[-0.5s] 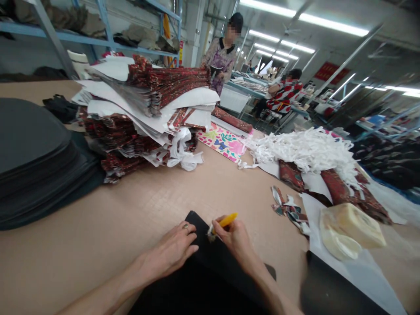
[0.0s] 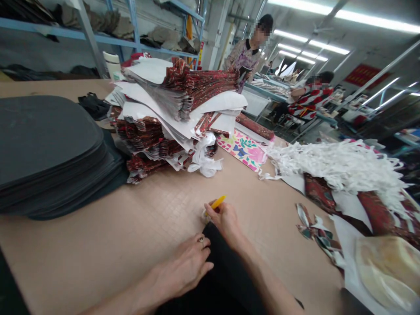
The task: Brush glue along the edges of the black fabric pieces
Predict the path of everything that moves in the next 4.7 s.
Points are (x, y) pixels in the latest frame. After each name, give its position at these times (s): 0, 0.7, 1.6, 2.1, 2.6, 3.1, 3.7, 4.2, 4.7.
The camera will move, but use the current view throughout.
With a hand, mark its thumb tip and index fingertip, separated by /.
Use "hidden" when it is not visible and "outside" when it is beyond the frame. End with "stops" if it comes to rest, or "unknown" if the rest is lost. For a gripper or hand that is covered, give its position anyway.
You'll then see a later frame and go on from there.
yellow-handled glue brush: (215, 206) (348, 289) outside outside outside (238, 234) (269, 276) (313, 297) outside
black fabric piece: (223, 282) (222, 293) (219, 293) (215, 301) (220, 291) stops
left hand: (211, 267)/(213, 260) (218, 234)/(220, 236) (226, 238)/(229, 238) outside (225, 277)/(233, 274) (207, 254)/(213, 241) (206, 252)/(211, 239) (239, 286)/(243, 272) (237, 279)/(244, 270)
right hand: (208, 205)/(210, 215) (313, 267)/(306, 259) (345, 313)/(333, 300) outside outside/(317, 289) (226, 230)/(222, 227) (250, 267)/(245, 266) (293, 280)/(286, 284) outside

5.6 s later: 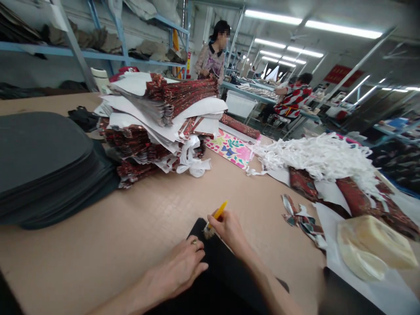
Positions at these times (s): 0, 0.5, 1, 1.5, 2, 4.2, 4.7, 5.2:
yellow-handled glue brush: (216, 217) (225, 220) (333, 279) (267, 276) (279, 282) (299, 276) (219, 225) (227, 238)
black fabric piece: (217, 282) (210, 281) (215, 286) (205, 283) (205, 285) (212, 281) stops
left hand: (208, 264)/(207, 264) (196, 224)/(203, 223) (201, 225)/(207, 225) (207, 226)/(210, 230) (207, 236)/(208, 237) (200, 250)/(207, 247) (191, 244)/(198, 237) (191, 239)/(197, 237)
right hand: (207, 215)/(211, 225) (215, 215)/(215, 220) (308, 264)/(299, 251) (255, 279)/(249, 263) (266, 284)/(261, 267) (278, 261)/(264, 241) (205, 221)/(204, 220) (214, 235)/(211, 232)

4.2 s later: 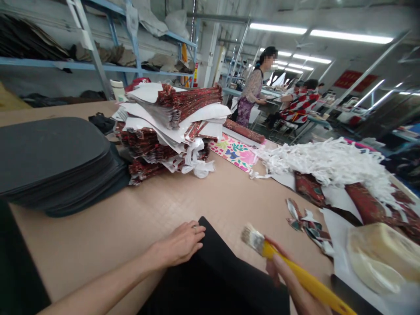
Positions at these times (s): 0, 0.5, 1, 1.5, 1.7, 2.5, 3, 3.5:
yellow-handled glue brush: (295, 271) (220, 221) (227, 235) (254, 265) (306, 286) (331, 302) (266, 257) (211, 210)
left hand: (202, 244)/(208, 243) (194, 239)/(200, 233) (193, 234)/(199, 233) (195, 233)/(200, 231) (201, 236)/(206, 236) (210, 250)/(220, 245) (213, 264)/(214, 261) (206, 262)/(204, 254)
right hand: (275, 255)/(263, 239) (207, 217)/(206, 217) (215, 231)/(212, 229) (237, 257)/(232, 250) (276, 269)/(272, 258) (311, 292)/(303, 282) (254, 252)/(256, 264) (202, 204)/(208, 216)

